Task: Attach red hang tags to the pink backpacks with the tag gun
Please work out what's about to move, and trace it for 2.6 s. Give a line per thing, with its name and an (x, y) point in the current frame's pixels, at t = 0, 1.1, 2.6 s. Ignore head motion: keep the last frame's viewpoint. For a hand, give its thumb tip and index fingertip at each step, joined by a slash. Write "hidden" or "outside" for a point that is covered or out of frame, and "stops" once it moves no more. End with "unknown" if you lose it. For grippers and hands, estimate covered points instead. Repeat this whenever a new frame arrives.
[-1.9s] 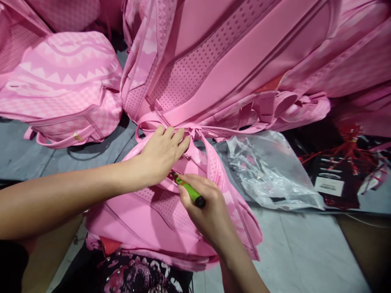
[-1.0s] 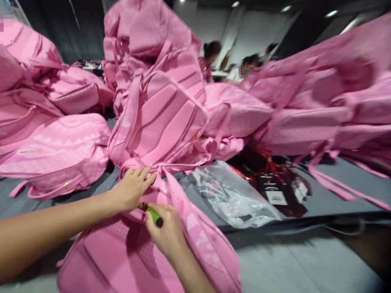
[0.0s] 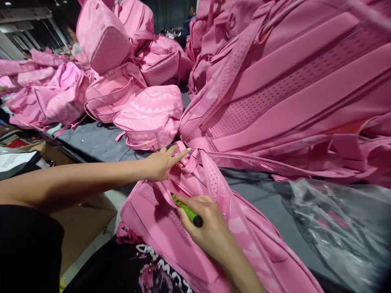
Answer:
green marker pen: (188, 212) (184, 191) (177, 184)
pink patterned backpack: (205, 232) (207, 225) (200, 214)
left hand: (167, 174)/(189, 149) (167, 175)/(186, 147) (162, 166)/(183, 148)
right hand: (183, 204)/(175, 197) (179, 187)/(178, 180) (171, 182)/(169, 176)

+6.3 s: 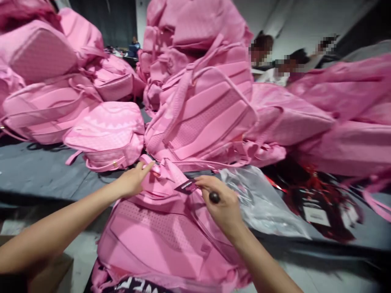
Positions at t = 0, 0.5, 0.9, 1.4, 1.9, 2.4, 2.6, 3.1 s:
green marker pen: (214, 197) (182, 192) (172, 186) (181, 192) (173, 183) (195, 185) stops
pink patterned backpack: (168, 236) (152, 224) (158, 227) (158, 224) (153, 221) (162, 216) (160, 210) (161, 210)
small black card: (186, 186) (155, 183) (155, 184) (154, 198) hidden hidden hidden hidden
left hand: (138, 187)/(152, 163) (154, 184)/(154, 184) (135, 200)/(135, 181) (136, 203)/(129, 182) (134, 202)/(130, 182) (129, 201)/(126, 185) (129, 200)/(127, 184) (130, 197)/(127, 183)
right hand: (201, 190)/(195, 189) (166, 185)/(159, 173) (163, 182)/(158, 184) (156, 198)/(155, 200) (149, 196)/(148, 195) (168, 196)/(167, 197) (169, 198)/(167, 197) (169, 199)/(165, 196)

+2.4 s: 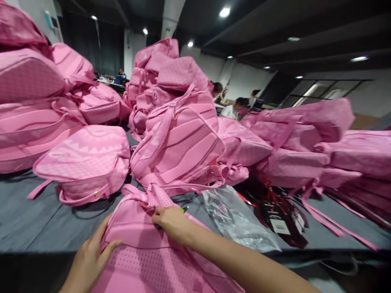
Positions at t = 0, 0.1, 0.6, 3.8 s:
pink patterned backpack: (153, 252) (149, 244) (150, 243) (86, 134)
pink patterned backpack: (180, 146) (180, 146) (180, 146) (175, 247)
left hand: (114, 238)/(111, 217) (114, 237)/(111, 216) (115, 233)/(112, 215) (183, 233)/(187, 207)

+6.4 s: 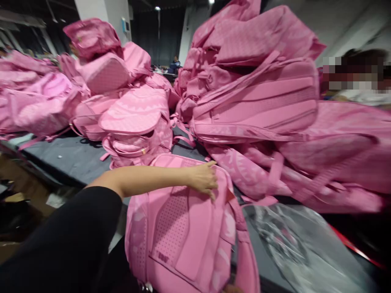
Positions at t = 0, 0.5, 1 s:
green marker pen: (242, 263) (256, 254) (245, 245)
pink patterned backpack: (183, 224) (176, 217) (180, 210)
left hand: (215, 199)/(210, 190) (205, 220)/(211, 205) (207, 217)/(200, 213)

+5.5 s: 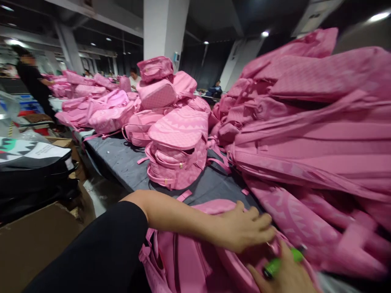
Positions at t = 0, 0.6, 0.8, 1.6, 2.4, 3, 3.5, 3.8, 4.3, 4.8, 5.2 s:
green marker pen: (284, 260) (273, 260) (275, 263) (265, 274) (259, 267) (264, 276) (265, 276) (263, 278) (257, 268) (243, 271) (240, 270)
pink patterned backpack: (214, 252) outside outside (235, 292) (232, 286) (232, 286) (231, 287) (232, 289) (234, 291) outside outside
left hand: (248, 230)/(268, 224) (235, 235)/(259, 213) (237, 235)/(259, 213) (240, 231)/(258, 213) (240, 227)/(256, 212) (239, 227)/(256, 212) (240, 228)/(255, 212) (239, 228)/(255, 212) (237, 228)/(255, 212) (209, 230)/(252, 216) (210, 217)/(247, 213)
right hand: (249, 249)/(276, 230) (251, 257)/(274, 240) (251, 256)/(275, 242) (259, 262)/(250, 262) (257, 262)/(249, 254) (257, 264)/(249, 255) (257, 264)/(249, 254) (258, 267)/(250, 256) (257, 264)/(249, 252) (236, 258)/(231, 248) (236, 261)/(228, 247)

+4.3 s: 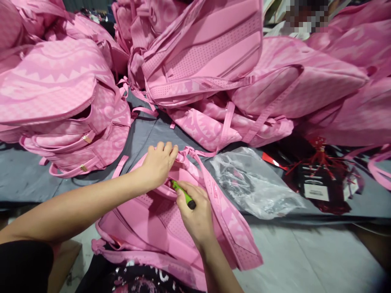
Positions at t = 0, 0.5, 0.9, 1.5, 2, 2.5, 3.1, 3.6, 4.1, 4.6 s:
green marker pen: (183, 194) (170, 211) (168, 211) (165, 204) (159, 203) (158, 200) (160, 198) (161, 198) (157, 198) (164, 198)
pink patterned backpack: (174, 220) (184, 230) (184, 232) (183, 230) (182, 222) (183, 219) stops
left hand: (167, 169)/(176, 146) (144, 191)/(169, 156) (141, 178)/(168, 153) (134, 179)/(156, 143) (135, 176)/(157, 145) (134, 175)/(155, 148) stops
right hand: (182, 191)/(176, 185) (163, 205)/(157, 200) (163, 208)/(155, 201) (159, 202)/(154, 195) (152, 201)/(148, 194) (152, 198)/(146, 191) (155, 195)/(149, 186) (155, 195)/(150, 188) (152, 198)/(146, 189) (158, 194)/(152, 186)

